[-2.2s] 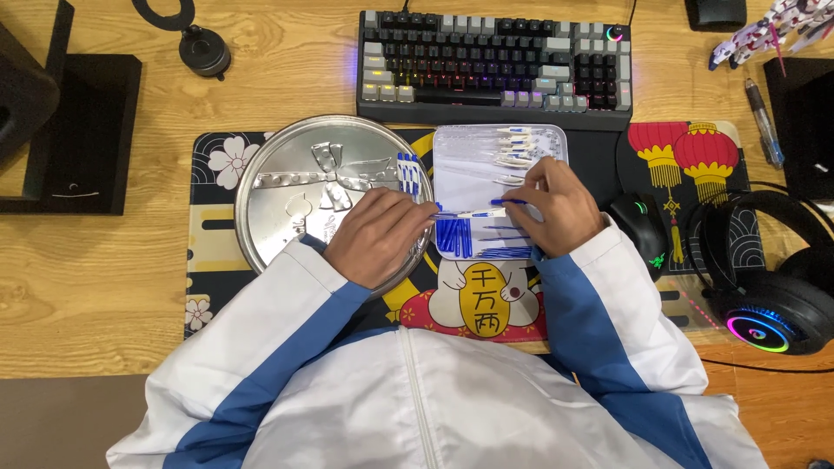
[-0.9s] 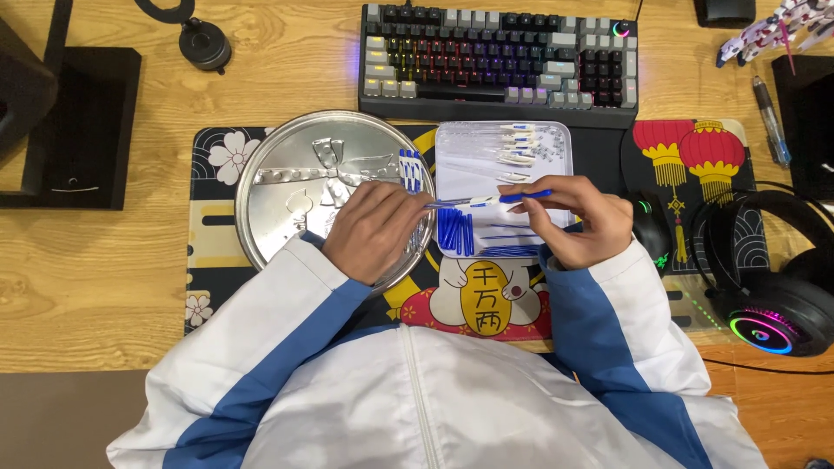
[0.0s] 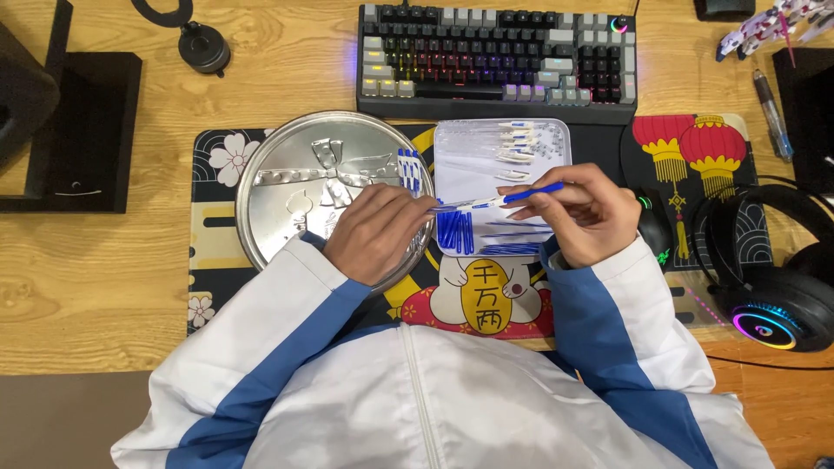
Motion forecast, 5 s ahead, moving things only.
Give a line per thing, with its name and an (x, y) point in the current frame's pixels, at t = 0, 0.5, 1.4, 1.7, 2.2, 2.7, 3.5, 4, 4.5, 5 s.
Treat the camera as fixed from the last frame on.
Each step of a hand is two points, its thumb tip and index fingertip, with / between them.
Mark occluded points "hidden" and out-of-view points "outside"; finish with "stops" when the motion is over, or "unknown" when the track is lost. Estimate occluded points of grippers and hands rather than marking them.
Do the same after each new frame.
clear pen barrel with white clip: (463, 205) (464, 208) (468, 233) (473, 229) (477, 236) (428, 180) (396, 198) stops
blue pen plunger: (533, 193) (520, 209) (506, 245) (511, 236) (519, 241) (453, 149) (394, 157) stops
clear pen barrel with white clip: (482, 173) (482, 173) (482, 173) (482, 173) (482, 173) (482, 173) (482, 173) (482, 173) (480, 178) (480, 190)
left hand: (427, 216)/(436, 201) (427, 213)/(436, 200) (431, 225)/(447, 207) (432, 226)/(447, 207) (438, 236)/(452, 218) (421, 217)/(430, 180) (401, 209)/(386, 177) (408, 211)/(388, 178) (408, 209)/(386, 178) (398, 198)/(388, 169)
right hand: (537, 196)/(537, 190) (514, 217)/(513, 202) (510, 249)/(490, 238) (496, 253)/(483, 221) (483, 245)/(469, 232) (512, 204)/(501, 165) (513, 203)/(492, 201) (504, 187)/(492, 180) (493, 203)/(489, 188) (502, 201)/(501, 182)

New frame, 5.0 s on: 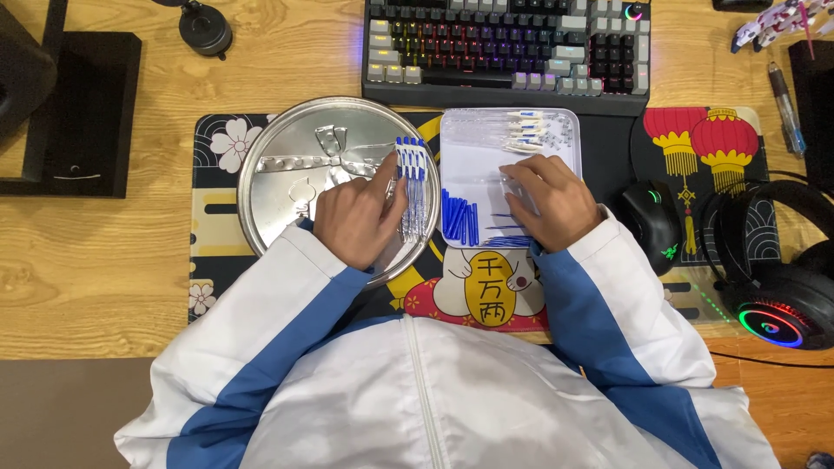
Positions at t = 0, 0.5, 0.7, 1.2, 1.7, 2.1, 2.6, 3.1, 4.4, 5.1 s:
clear pen barrel with white clip: (486, 180) (486, 193) (486, 194) (481, 205) (481, 184) (482, 190) (484, 193) (482, 194) (488, 190) (490, 188)
small metal spring: hidden hidden hidden hidden hidden hidden (548, 146) (547, 169) stops
left hand: (402, 186)/(392, 157) (404, 185)/(411, 160) (420, 198)/(435, 173) (433, 216)/(452, 195) (431, 206)/(443, 182) (432, 208)/(443, 187) stops
right hand: (508, 191)/(507, 172) (508, 191)/(507, 184) (496, 197)/(493, 195) (491, 215)/(491, 204) (565, 156)/(570, 146) (558, 163)/(560, 150) (549, 164)/(553, 150) (547, 171)/(555, 168) (551, 168)/(545, 161) (569, 163)/(558, 157)

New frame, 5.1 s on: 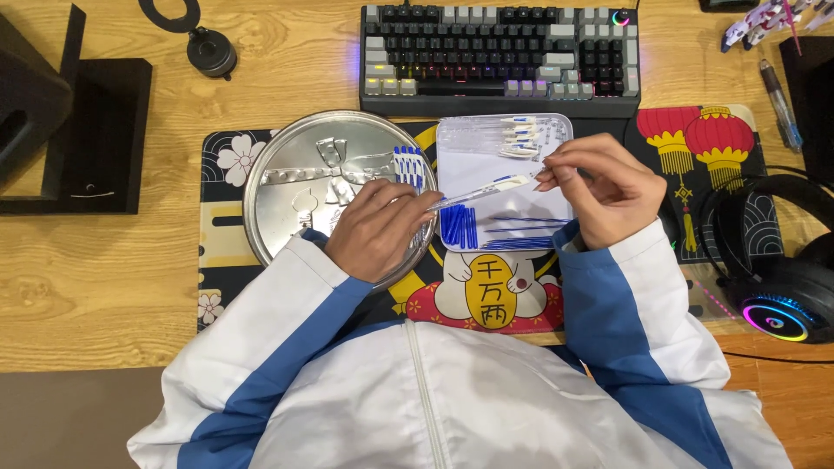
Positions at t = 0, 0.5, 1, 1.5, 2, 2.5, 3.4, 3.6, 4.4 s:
thin blue ink refill: hidden hidden hidden hidden (517, 232) (522, 228) (620, 193) (606, 196) (607, 200)
left hand: (429, 215)/(440, 194) (430, 214)/(439, 194) (428, 214)/(437, 194) (424, 212)/(429, 200) (426, 216)/(432, 204) stops
right hand: (558, 164)/(548, 159) (551, 170)/(546, 160) (539, 177)/(532, 172) (520, 190)/(513, 179) (514, 240)/(517, 229) (515, 233)/(524, 222) (578, 185)/(556, 187) (558, 192)/(539, 197) (550, 198)/(535, 206)

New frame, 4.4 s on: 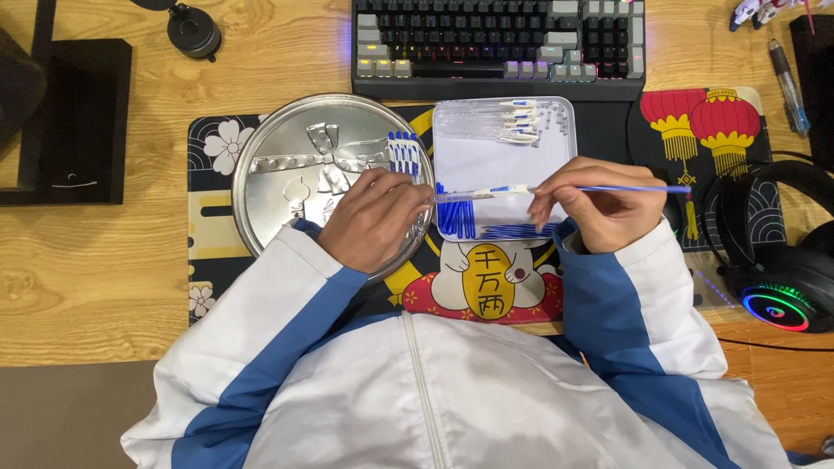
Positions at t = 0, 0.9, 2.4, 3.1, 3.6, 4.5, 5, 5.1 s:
thin blue ink refill: (612, 189) (476, 197) (473, 199) (473, 200) (471, 200) (472, 201) hidden hidden
right hand: (553, 187)/(537, 195) (481, 221)/(473, 185) (487, 220)/(473, 184) (495, 209)/(485, 186) (530, 192)/(521, 178) (528, 191)/(527, 181) (537, 167)/(542, 150) (539, 171)/(548, 159)

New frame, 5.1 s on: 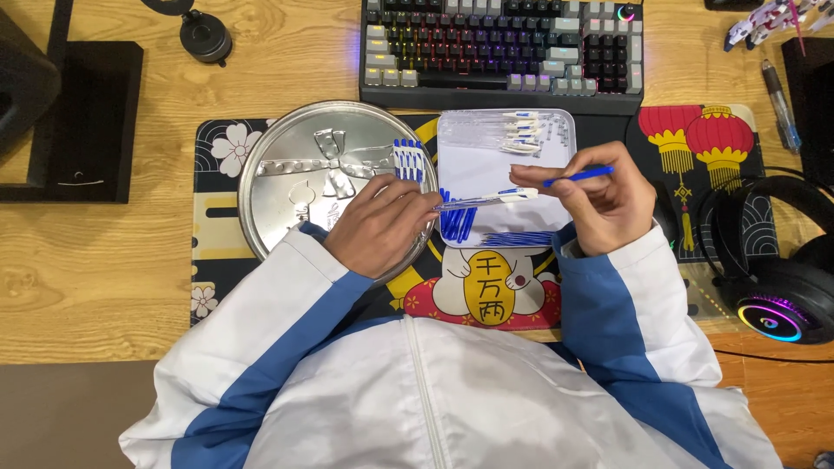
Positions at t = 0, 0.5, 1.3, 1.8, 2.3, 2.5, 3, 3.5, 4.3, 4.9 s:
clear pen barrel with white clip: (487, 199) (489, 202) (489, 207) (487, 210) (487, 207) (486, 206) (487, 219) (486, 227) (494, 236) (480, 226)
blue pen plunger: (579, 176) (571, 189) (576, 199) (571, 206) (567, 199) (566, 198) (568, 224) (553, 238) (548, 245) (530, 220)
left hand: (434, 215)/(438, 206) (436, 216)/(437, 207) (437, 218)/(438, 208) (433, 217)/(439, 205) (434, 215)/(430, 212) (433, 215)/(429, 212) (435, 217)/(433, 213) (437, 218)/(436, 217) (443, 232)/(444, 224) (447, 237)/(457, 214)
right hand: (543, 178)/(552, 166) (545, 192)/(554, 186) (553, 206)/(556, 199) (537, 213)/(549, 206) (535, 207)/(544, 199) (530, 208)/(539, 196) (594, 257)/(507, 221) (573, 240)/(503, 229) (510, 251)/(495, 235) (509, 230)/(493, 205)

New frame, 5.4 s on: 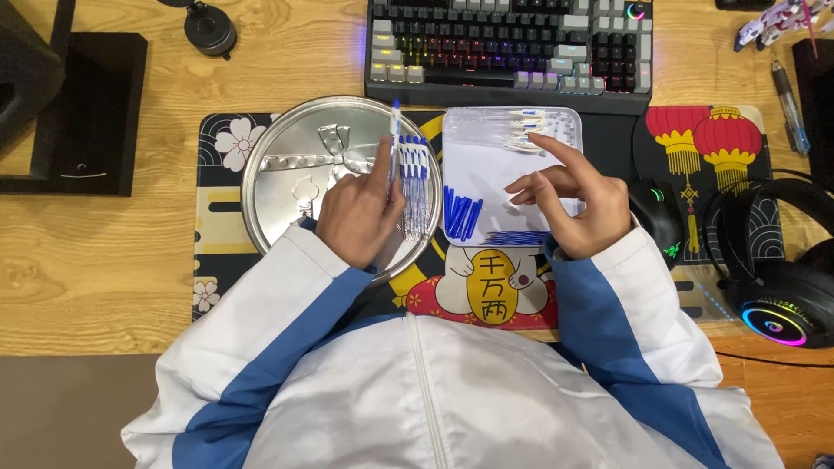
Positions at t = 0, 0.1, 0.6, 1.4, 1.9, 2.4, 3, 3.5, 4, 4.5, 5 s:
clear pen barrel with white clip: (394, 159) (390, 163) (397, 186) stops
blue pen plunger: (396, 107) (389, 114) (395, 141) stops
clear pen barrel with white clip: (502, 145) (502, 145) (502, 145) (502, 145) (502, 145) (501, 147) (500, 154) (497, 171) (495, 187) (488, 193) (478, 206)
left hand: (395, 183)/(386, 142) (393, 187)/(378, 144) (403, 206)/(388, 165) (406, 194)/(388, 165) (406, 196)/(388, 165) (407, 197)/(389, 165) (408, 196)/(389, 164) (407, 195)/(392, 161) (408, 195)/(394, 159) (425, 200)/(437, 168) (432, 217)/(458, 195)
right hand: (539, 180)/(535, 137) (539, 179)/(531, 142) (526, 179)/(521, 170) (522, 211)/(523, 201) (523, 216)/(524, 209) (526, 190)/(525, 169) (523, 192)/(522, 167) (523, 203)/(521, 179) (526, 198)/(526, 186) (510, 199)/(504, 190) (496, 211)/(492, 204)

